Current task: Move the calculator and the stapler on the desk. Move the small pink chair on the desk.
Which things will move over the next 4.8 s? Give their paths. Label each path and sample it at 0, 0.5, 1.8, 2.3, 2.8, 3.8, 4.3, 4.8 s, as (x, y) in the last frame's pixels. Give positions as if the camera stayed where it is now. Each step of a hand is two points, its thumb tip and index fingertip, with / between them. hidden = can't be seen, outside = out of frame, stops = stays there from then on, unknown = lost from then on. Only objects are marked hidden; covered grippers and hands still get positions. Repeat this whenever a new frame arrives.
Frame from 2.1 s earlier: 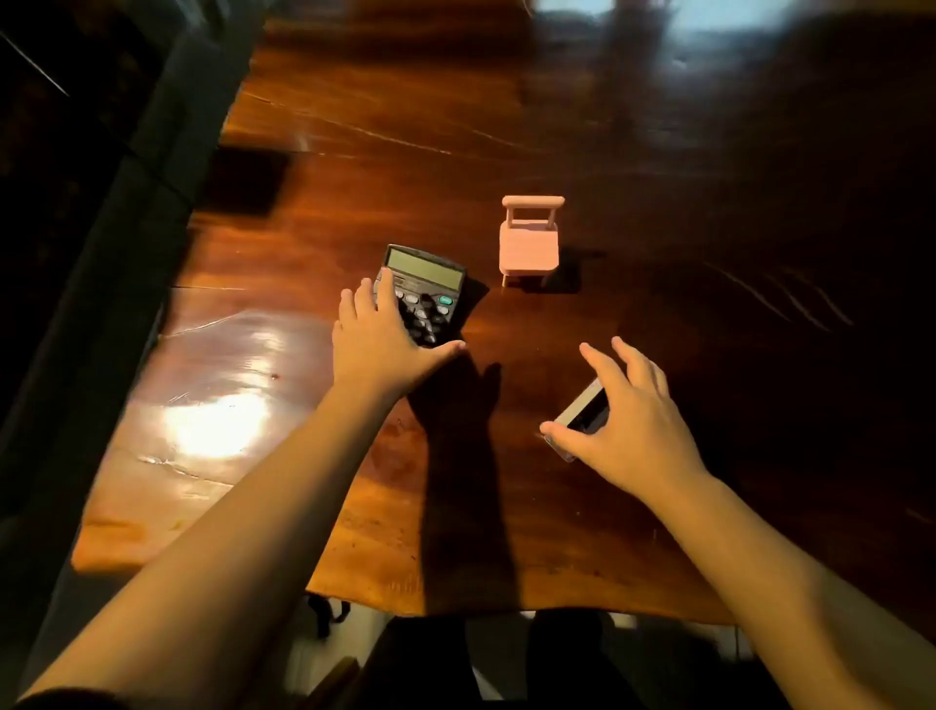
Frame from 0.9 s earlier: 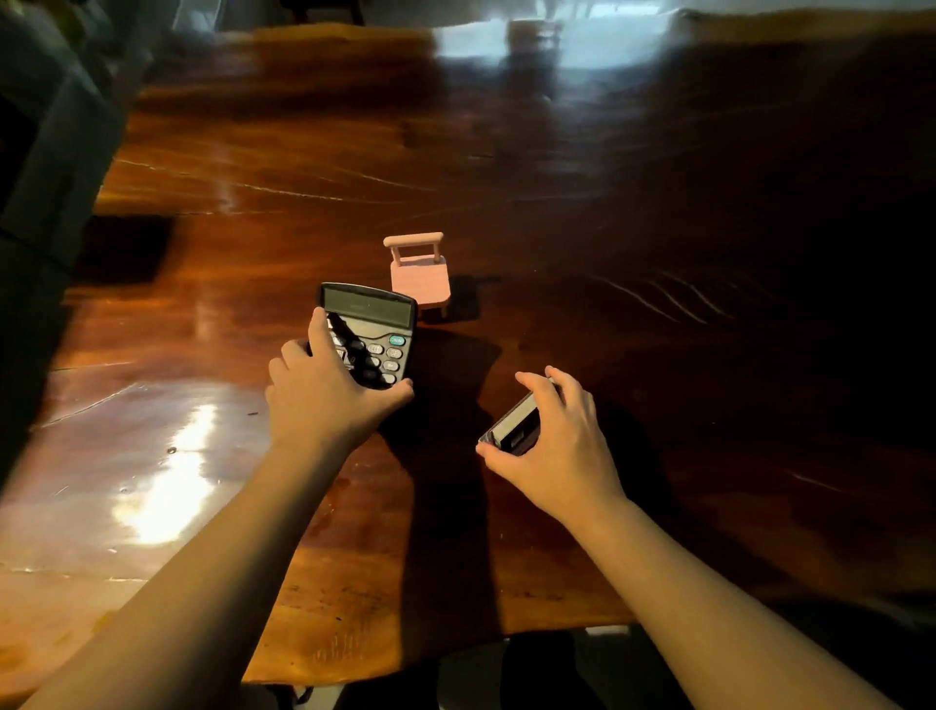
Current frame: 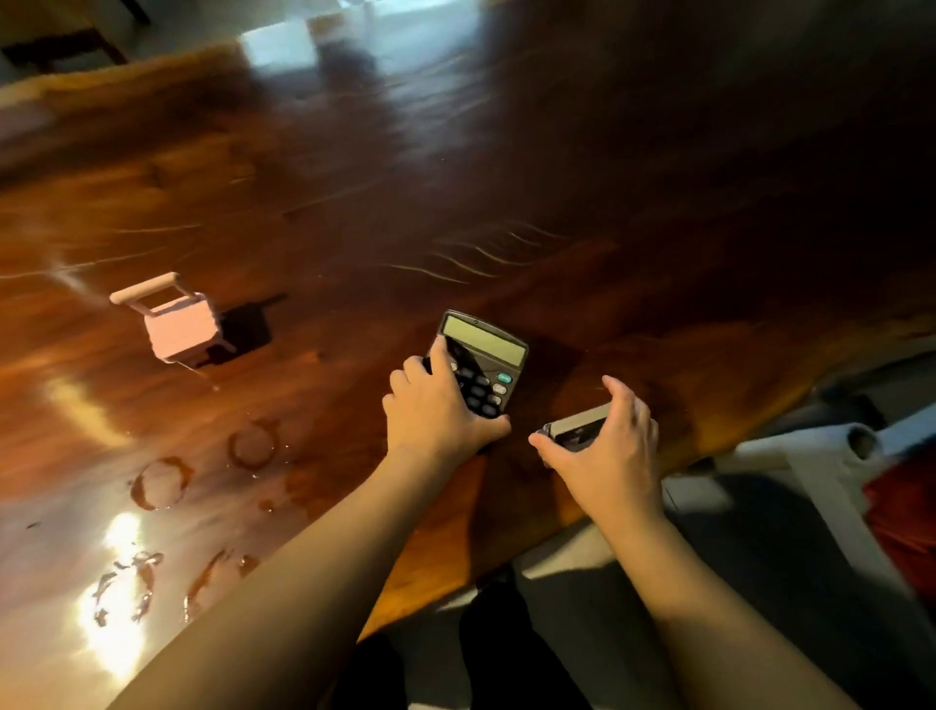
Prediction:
black calculator: (475, 369) (528, 394) (520, 398) stops
small stapler in clear box: (576, 433) (611, 456) stops
small pink chair: (178, 324) (178, 324) (178, 324) (178, 324) (178, 323) (312, 305) (457, 321) (488, 328)
left hand: (511, 421)/(439, 338) (558, 445)/(499, 363) (256, 437)/(187, 382) (59, 473)/outside (80, 454)/(19, 407) (219, 425)/(173, 375) (324, 392)/(288, 339) (373, 409)/(347, 354)
right hand: (534, 435)/(605, 376) (573, 455)/(638, 410) (329, 437)/(346, 352) (137, 436)/(153, 350) (126, 369)/(158, 312) (262, 328)/(294, 282) (410, 333)/(449, 302) (440, 339)/(481, 310)

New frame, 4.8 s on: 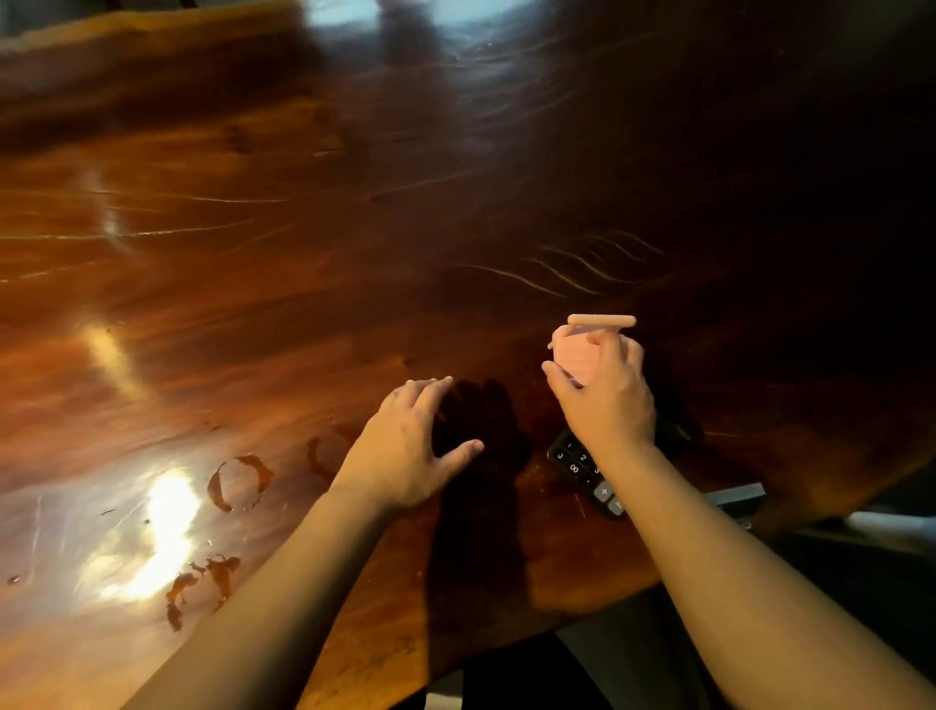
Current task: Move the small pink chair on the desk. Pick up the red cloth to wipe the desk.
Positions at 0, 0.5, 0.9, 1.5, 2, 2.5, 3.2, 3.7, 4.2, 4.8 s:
left hand: (479, 441)/(448, 372) (404, 452)/(365, 376) (251, 550)/(221, 427) outside/(134, 667) unknown
right hand: (547, 364)/(592, 336) (531, 401)/(578, 351) (378, 549)/(421, 424) outside unknown

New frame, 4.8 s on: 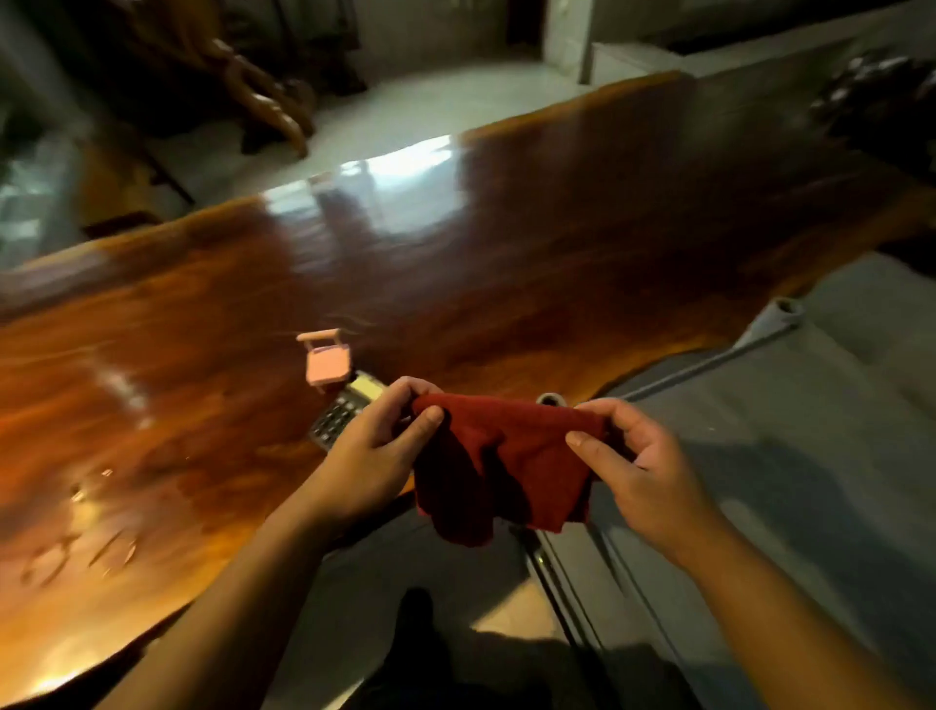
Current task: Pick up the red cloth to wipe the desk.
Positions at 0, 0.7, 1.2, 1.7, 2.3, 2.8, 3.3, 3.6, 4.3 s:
red cloth: (503, 463) (137, 609) (58, 640) (192, 481) (236, 451) (211, 451) (144, 469) (105, 502) (161, 568)
left hand: (440, 410)/(448, 413) (9, 601)/(25, 592) outside (127, 452)/(137, 458) (133, 503)/(122, 476) (97, 529)/(46, 508) (58, 593)/(1, 567) (46, 606)/outside (76, 635)/(37, 572)
right hand: (571, 435)/(566, 419) (185, 533)/(170, 519) (118, 567)/(91, 565) (222, 429)/(216, 432) (183, 464)/(205, 428) (165, 460)/(188, 427) (94, 488)/(107, 454) (47, 533)/(55, 498) (109, 624)/(98, 581)

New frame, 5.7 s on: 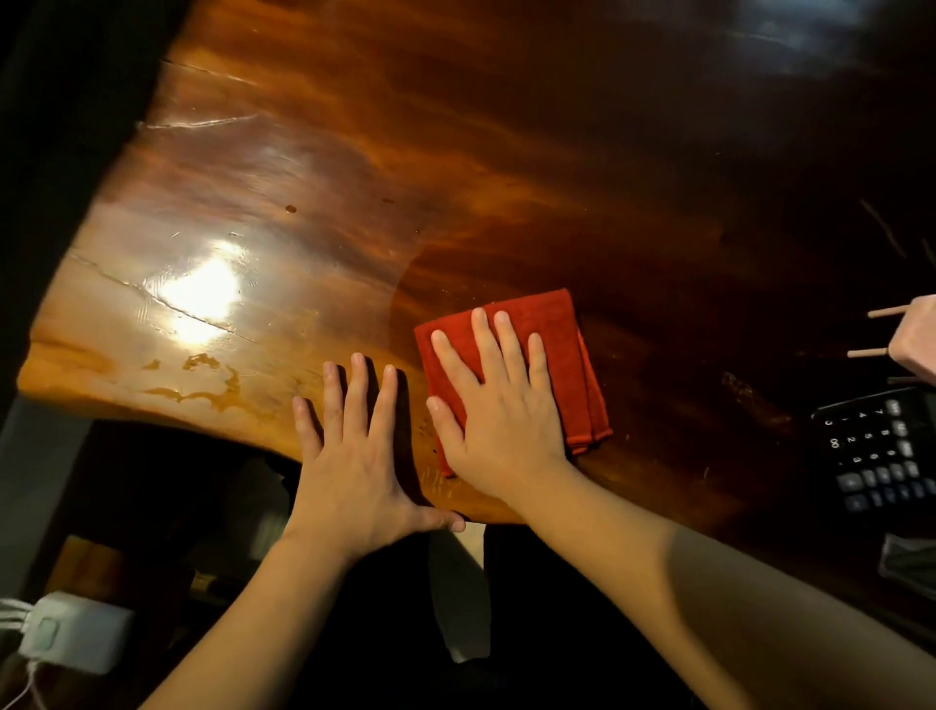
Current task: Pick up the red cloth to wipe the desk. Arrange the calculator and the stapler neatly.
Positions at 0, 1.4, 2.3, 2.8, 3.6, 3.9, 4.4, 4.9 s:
black calculator: (883, 452) (883, 452) (883, 452) (883, 452) (883, 452) (883, 442) (870, 402) (683, 250)
small pink chair: (916, 337) (916, 337) (916, 337) (916, 337) outside outside (838, 220) (541, 127)
red cloth: (510, 381) (618, 375) (552, 458) stops
left hand: (472, 521)/(390, 371) (491, 498)/(438, 334) (521, 442)/(487, 314) (817, 417)/(780, 283) outside outside (878, 271)/(896, 88) (569, 166)/outside
right hand: (437, 399)/(446, 331) (552, 348)/(590, 294) (571, 448)/(585, 386) (882, 474)/outside (825, 468)/outside (821, 471)/outside (809, 438)/outside (638, 322)/(736, 176)

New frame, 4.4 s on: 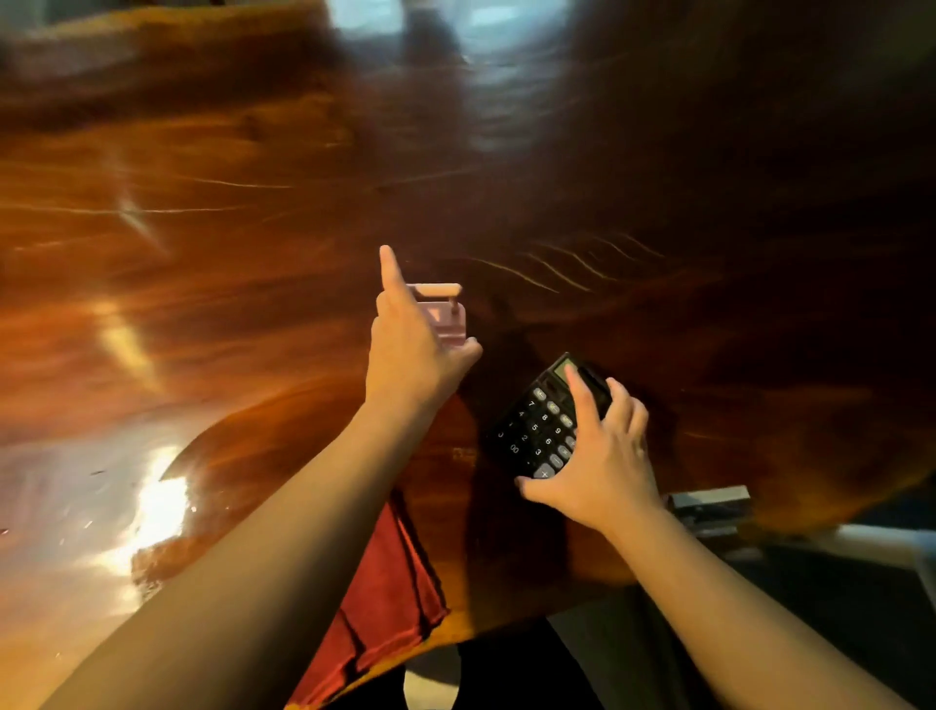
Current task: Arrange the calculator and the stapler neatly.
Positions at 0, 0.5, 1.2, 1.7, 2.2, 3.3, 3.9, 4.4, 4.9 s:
black calculator: (556, 423) (342, 395) (236, 385) (244, 383) stops
small stapler in clear box: (709, 512) (709, 512) (709, 512) (709, 512) (709, 512) (681, 495) (467, 380) (362, 371) (353, 375)
small pink chair: (439, 319) (183, 364) (120, 382) (116, 393) stops
left hand: (476, 345)/(387, 244) (220, 382)/(76, 314) (176, 390)/(47, 334) (161, 388)/(4, 341) (372, 451)/(328, 367) (582, 504)/(566, 420) (357, 484)/(309, 418) (248, 513)/(191, 463) (227, 518)/(172, 469)
right hand: (514, 485)/(577, 366) (328, 474)/(339, 333) (247, 452)/(208, 336) (256, 449)/(231, 318) (587, 449)/(616, 371) (692, 507)/(683, 461) (477, 390)/(463, 350) (367, 379)/(352, 345) (356, 387)/(348, 341)

